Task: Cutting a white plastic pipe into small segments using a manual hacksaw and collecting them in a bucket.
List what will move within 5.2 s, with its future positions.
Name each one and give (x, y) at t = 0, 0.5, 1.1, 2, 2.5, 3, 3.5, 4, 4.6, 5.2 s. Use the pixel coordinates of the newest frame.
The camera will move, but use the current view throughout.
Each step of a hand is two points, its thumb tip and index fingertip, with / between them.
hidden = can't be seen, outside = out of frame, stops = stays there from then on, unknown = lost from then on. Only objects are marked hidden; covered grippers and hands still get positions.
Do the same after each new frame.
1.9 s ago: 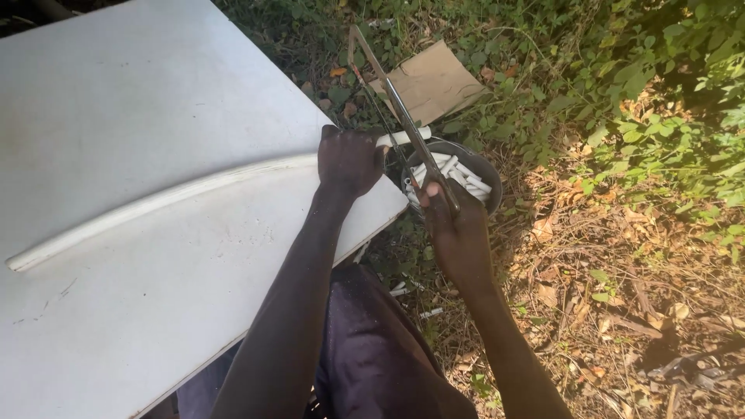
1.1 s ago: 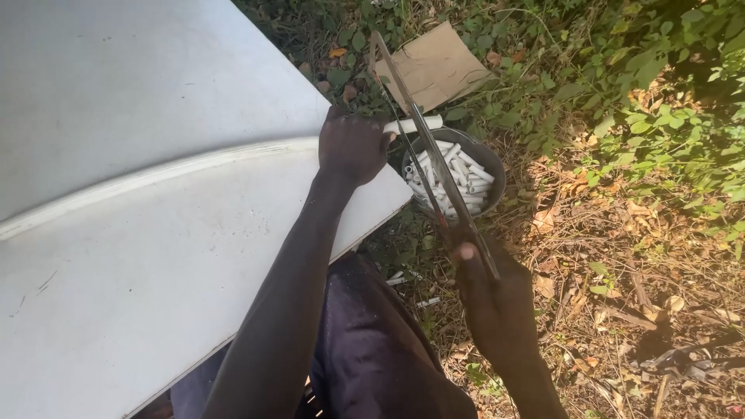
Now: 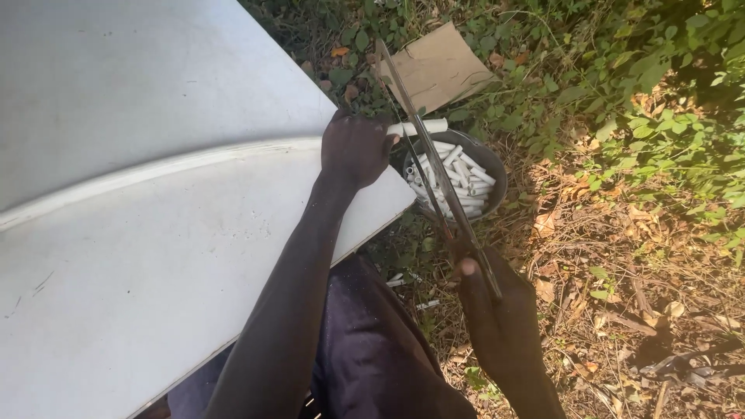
hacksaw: (438, 165) (437, 153) (432, 144) (417, 120) (414, 111) (417, 107) (414, 103) (410, 97) (418, 121) (419, 132)
right hand: (470, 250)/(445, 258) (463, 247)/(439, 253) (460, 224)/(439, 259) (449, 207)/(446, 243) (444, 209)/(426, 240) (443, 196)/(421, 230) (448, 176)/(426, 217) (441, 162)/(419, 203) (453, 204)/(433, 236) (442, 214)/(434, 241)

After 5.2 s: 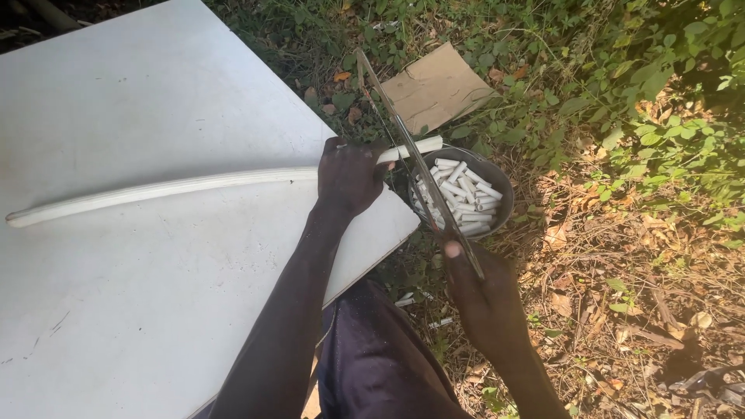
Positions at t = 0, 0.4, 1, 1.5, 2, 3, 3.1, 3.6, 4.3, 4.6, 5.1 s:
hacksaw: (419, 163) (423, 169) (416, 147) (431, 151) (366, 159) (282, 177) (281, 175) (277, 176) (275, 170) (259, 169) (240, 147)
long white plastic pipe: (223, 180) (222, 185) (227, 180) (212, 189) (169, 186) (100, 207) (100, 206) (85, 214) (86, 213) (58, 219) (65, 224)
left hand: (391, 165)/(385, 153) (390, 167)/(387, 151) (398, 169)/(389, 159) (381, 156)/(372, 149) (327, 163)/(323, 153) (266, 166)/(261, 158) (266, 166)/(260, 158) (256, 160)/(249, 155) (264, 170)/(261, 159) (242, 164)/(239, 157) (240, 162)/(237, 158)
right hand: (447, 243)/(440, 269) (445, 252)/(426, 265) (439, 227)/(423, 219) (476, 233)/(466, 279) (420, 247)/(418, 286) (342, 272)/(351, 307) (337, 273)/(347, 305) (331, 269)/(346, 305) (331, 263)/(328, 285) (327, 257)/(347, 302) (311, 241)/(333, 287)

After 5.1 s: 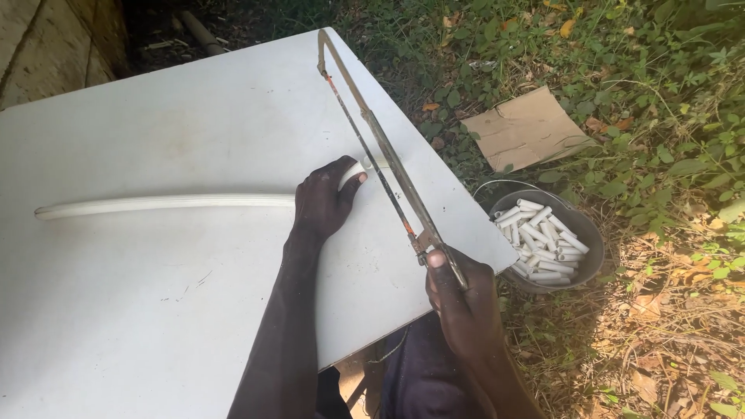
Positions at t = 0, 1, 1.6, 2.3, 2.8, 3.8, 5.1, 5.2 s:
hacksaw: (388, 161) (387, 124) (355, 143) (352, 160) stops
long white plastic pipe: (223, 200) (161, 225) (156, 232) (187, 210) (185, 215) (192, 200) (180, 207) (178, 208)
short white pipe segment: hidden hidden hidden hidden hidden (352, 118) (349, 134) (343, 132)
left hand: (362, 172)/(356, 168) (325, 158)/(319, 161) (326, 148)/(318, 144) (328, 150)/(318, 142) (328, 152)/(318, 142) (311, 175)/(306, 152) (301, 147)/(291, 135) (298, 146)/(287, 134)
right hand: (435, 251)/(444, 298) (411, 170)/(420, 204) (363, 167)/(376, 179) (324, 112)/(327, 129) (315, 117)/(325, 133) (334, 121)/(341, 140) (350, 105)/(341, 119) (341, 107)/(333, 119)

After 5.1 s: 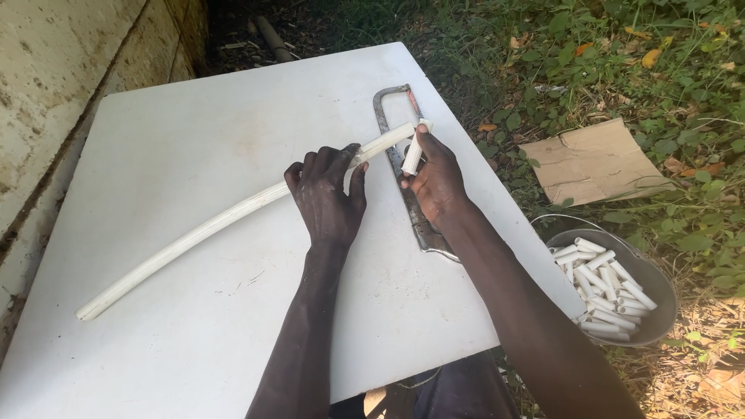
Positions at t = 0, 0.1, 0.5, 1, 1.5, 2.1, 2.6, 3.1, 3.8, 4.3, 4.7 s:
hacksaw: (406, 183) (406, 183) (406, 183) (406, 183) (406, 183) (406, 183) (406, 183) (406, 183) (416, 173) (462, 190) (510, 172)
long white plastic pipe: (244, 208) (242, 209) (241, 211) (241, 212) (238, 223) (257, 221) (284, 218) (251, 224) (266, 214) (267, 219) (261, 223)
short white pipe segment: (413, 155) (408, 152) (395, 151) (396, 153) (401, 150) (569, 160) (613, 304) hidden hidden hidden hidden
left hand: (365, 163)/(356, 149) (362, 162)/(353, 148) (364, 163)/(355, 151) (367, 165)/(357, 152) (363, 164)/(354, 152) (369, 179)/(369, 164) (379, 188)/(378, 173) (383, 200)/(386, 182) (399, 199)/(398, 182) (391, 203)/(390, 183) (397, 208)/(394, 195)
right hand: (420, 126)/(407, 139) (410, 127)/(399, 137) (391, 141)/(384, 146) (389, 140)/(383, 145) (391, 142)/(391, 147) (562, 153)/(560, 143) (636, 290)/(624, 297) (528, 245)/(539, 206) (439, 257)/(442, 232) (501, 283)/(504, 252) (561, 243)/(563, 249)

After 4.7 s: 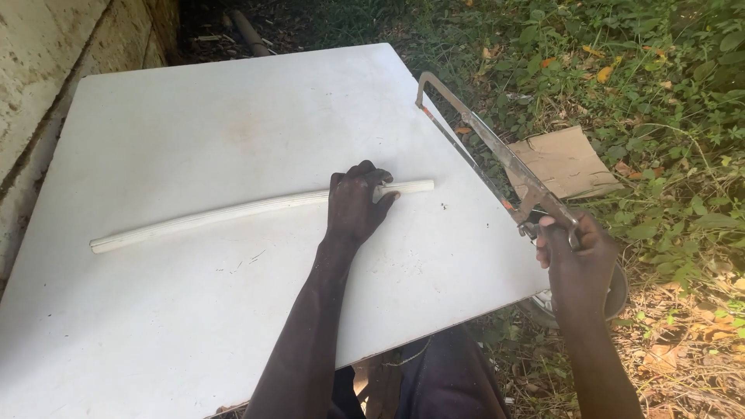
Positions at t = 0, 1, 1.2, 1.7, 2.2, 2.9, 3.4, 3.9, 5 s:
hacksaw: (498, 161) (556, 226) (549, 228) (544, 228) (547, 242) (550, 248) (546, 254) (549, 252) (541, 228)
long white plastic pipe: (262, 206) (364, 204) (366, 204) (364, 207) (361, 207) (366, 204) (367, 203) (367, 202) (363, 209)
left hand: (392, 195)/(390, 182) (497, 218)/(499, 204) (501, 217)/(497, 205) (497, 215)/(497, 204) (499, 216)/(497, 203) (494, 216)/(495, 207) (497, 218)/(498, 207) (496, 215)/(496, 208) (491, 214)/(494, 205)
right hand: (542, 222)/(543, 228) (589, 328)/(568, 331) (582, 327)/(559, 329) (567, 325)/(547, 357) (570, 344)/(561, 385) (580, 354)/(565, 397) (572, 363)/(566, 407) (571, 360)/(570, 404) (558, 320)/(548, 348)

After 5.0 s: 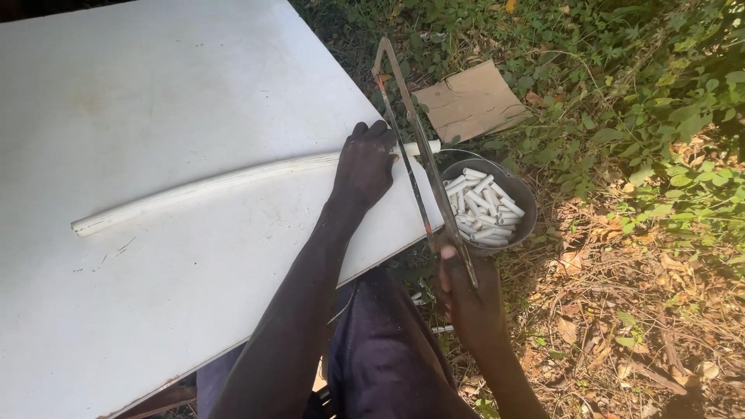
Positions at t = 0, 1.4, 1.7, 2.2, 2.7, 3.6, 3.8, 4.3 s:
hacksaw: (426, 163) (437, 168) (431, 148) (419, 120) (428, 173) (440, 175) (419, 151) (417, 152)
right hand: (445, 251)/(440, 280) (464, 253)/(459, 299) (453, 232)/(444, 237) (436, 204)/(432, 240) (459, 263)/(452, 274) (488, 267)/(473, 304) (463, 254)/(449, 263) (445, 242)/(444, 232)

